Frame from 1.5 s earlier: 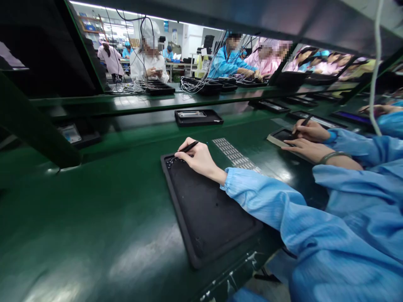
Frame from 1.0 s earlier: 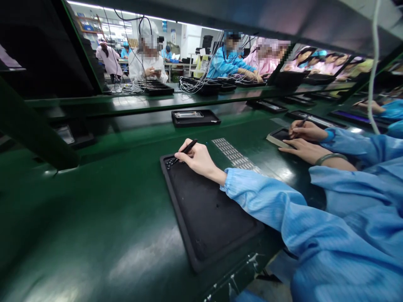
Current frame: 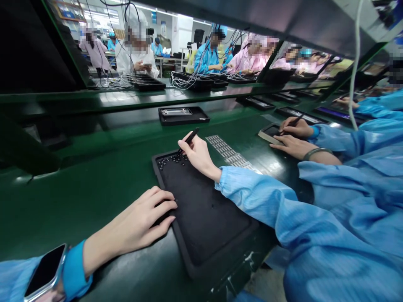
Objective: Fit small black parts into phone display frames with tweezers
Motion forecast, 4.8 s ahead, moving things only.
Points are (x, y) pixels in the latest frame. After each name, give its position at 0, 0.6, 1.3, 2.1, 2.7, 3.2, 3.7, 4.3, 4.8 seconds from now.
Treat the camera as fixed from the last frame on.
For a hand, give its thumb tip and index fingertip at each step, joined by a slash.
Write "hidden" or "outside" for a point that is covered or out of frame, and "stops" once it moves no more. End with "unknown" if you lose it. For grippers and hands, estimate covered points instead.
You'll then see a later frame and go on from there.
black tweezers: (188, 139) (194, 134) (196, 132) (197, 152) (203, 144) (193, 160) (191, 214) (235, 187) (229, 175)
black tray of small parts: (201, 207) (201, 207) (201, 207) (205, 229) (210, 222) (210, 223) (210, 223) (206, 218) (204, 181)
tiny black part: hidden hidden hidden hidden hidden hidden (167, 202) (170, 193) (165, 190)
left hand: (169, 216)/(177, 208) (169, 214)/(178, 209) (168, 213)/(178, 208) (167, 209)/(175, 205) (170, 216)/(176, 208) (170, 217)/(176, 209) (171, 203)/(175, 207) (167, 197)/(168, 195) (168, 191)/(165, 190)
right hand: (179, 140)/(183, 145) (184, 135)/(188, 139) (184, 136)/(192, 138) (195, 157)/(192, 155) (189, 146)/(195, 157) (190, 168)/(190, 169) (175, 202)/(166, 202) (222, 186)/(226, 181) (218, 176)/(216, 175)

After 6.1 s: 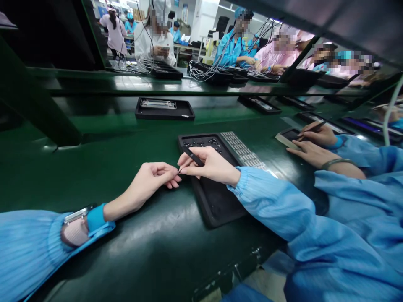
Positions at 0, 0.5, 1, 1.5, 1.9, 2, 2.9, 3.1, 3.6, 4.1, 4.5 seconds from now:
black tweezers: (194, 158) (190, 164) (188, 162) (186, 166) (189, 163) (189, 160) (203, 146) (211, 140) (219, 134) (215, 135) (168, 144)
black foam tray: (164, 109) (164, 109) (164, 109) (164, 109) (164, 109) (164, 109) (145, 109) (143, 109) (122, 138) (164, 217) (168, 229)
silver phone display frame with blue strips: (158, 104) (158, 104) (158, 104) (158, 104) (158, 104) (158, 104) (138, 104) (136, 104) (123, 132) (152, 209) (157, 229)
tiny black part: (178, 173) (178, 174) (178, 171) (178, 171) (178, 171) (177, 169) (191, 147) (196, 140) (201, 134) (196, 140) (151, 159)
right hand: (181, 172)/(179, 165) (183, 173)/(177, 173) (183, 170)/(177, 170) (182, 171)/(177, 169) (182, 171)/(178, 169) (180, 168)/(178, 168) (193, 147)/(195, 152) (199, 142)/(199, 147) (205, 135)/(203, 138) (199, 141)/(198, 143) (154, 158)/(156, 161)

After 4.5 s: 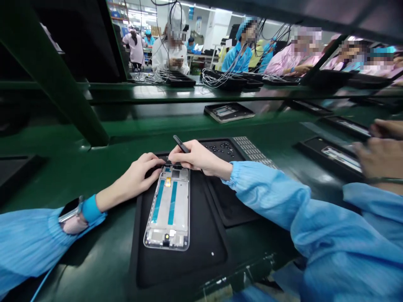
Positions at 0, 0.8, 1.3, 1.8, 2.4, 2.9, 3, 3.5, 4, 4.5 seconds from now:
black tweezers: (183, 147) (180, 158) (187, 156) (190, 165) (181, 169) (177, 171) (175, 173) (176, 158) (191, 146) (180, 154)
silver phone display frame with blue strips: (169, 206) (169, 206) (169, 206) (193, 225) stops
tiny black part: (167, 160) (164, 167) (169, 167) (167, 176) stops
left hand: (163, 170)/(167, 165) (166, 174)/(167, 175) (167, 175)/(169, 171) (166, 176)/(167, 180) (166, 178)/(167, 178) (165, 177)/(169, 178) (165, 177)/(169, 178) (169, 181)/(169, 186) (165, 183)/(167, 187) (165, 180)/(166, 187)
right hand: (171, 159)/(172, 162) (164, 172)/(168, 171) (174, 168)/(173, 171) (185, 174)/(186, 177) (176, 176)/(175, 177) (175, 177)/(178, 177) (175, 177)/(179, 178) (176, 176)/(176, 177) (178, 136)/(178, 160) (165, 166)/(174, 163)

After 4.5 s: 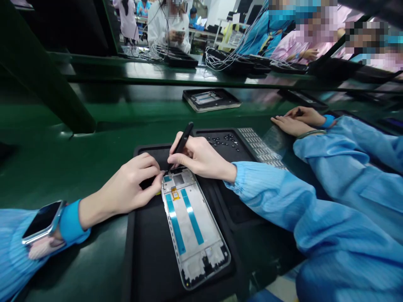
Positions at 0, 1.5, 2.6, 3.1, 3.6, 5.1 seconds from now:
black tweezers: (181, 146) (201, 124) hidden hidden (201, 245) (202, 130)
black foam tray: (181, 226) (136, 155) (122, 96) (114, 94) stops
silver phone display frame with blue strips: (192, 224) (142, 146) (134, 94) (87, 97) stops
black foam tray with pale edge: (211, 100) (211, 100) (194, 97) (177, 133) (138, 212) (184, 234)
silver phone display frame with blue strips: (205, 98) (205, 98) (189, 94) (171, 132) (129, 221) (170, 247)
left hand: (162, 176)/(163, 183) (148, 204)/(158, 207) (128, 126)/(128, 123) (118, 113)/(118, 109) (130, 133)/(129, 134) (152, 152)/(154, 149)
right hand: (162, 160)/(173, 157) (183, 126)/(188, 130) (175, 110)/(178, 102) unknown

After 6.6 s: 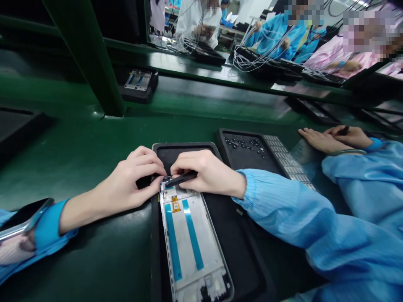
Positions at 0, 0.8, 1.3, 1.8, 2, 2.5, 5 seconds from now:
black tweezers: (180, 179) (170, 192) (181, 159) (183, 162) (215, 138) (198, 151) (287, 217)
black foam tray with pale edge: (205, 227) (205, 227) (205, 227) (205, 227) (205, 227) (205, 227) (203, 105)
silver phone display frame with blue strips: (193, 238) (193, 238) (193, 238) (193, 238) (193, 238) (193, 238) (197, 104)
left hand: (162, 177)/(167, 180) (162, 178)/(169, 181) (165, 184)/(168, 188) (165, 185)/(166, 188) (161, 183)/(166, 186) (162, 181)/(166, 185) (168, 123)/(167, 122)
right hand: (178, 181)/(176, 180) (177, 180)/(175, 182) (179, 175)/(175, 177) (173, 169)/(176, 173) (197, 129)/(188, 159) (173, 165)/(182, 163) (279, 212)/(271, 210)

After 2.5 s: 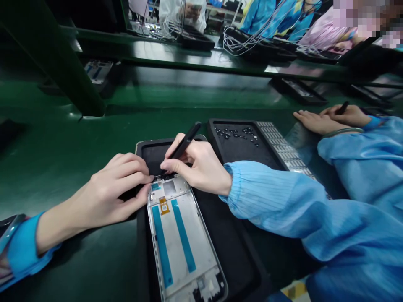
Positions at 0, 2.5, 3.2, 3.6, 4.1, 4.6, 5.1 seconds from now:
black tweezers: (183, 147) (280, 206) (281, 263) (300, 290) (313, 171) (256, 137) (249, 148)
black tray of small parts: (251, 165) (256, 165) (241, 182) (237, 192) (255, 201) (259, 205) (259, 205)
black foam tray with pale edge: (195, 226) (186, 96) (179, 77) (174, 78) stops
silver phone display frame with blue strips: (183, 238) (179, 95) (174, 76) (169, 78) stops
left hand: (148, 182)/(152, 186) (153, 119)/(152, 118) (172, 106)/(169, 100) (184, 118)/(183, 113) (200, 140)/(204, 132) (205, 147)/(207, 139) (209, 156)/(214, 152)
right hand: (155, 166)/(167, 161) (272, 202)/(265, 200) (278, 235)/(265, 235) (276, 252)/(264, 250) (294, 175)/(272, 178) (233, 145)/(230, 142) (227, 156)/(229, 150)

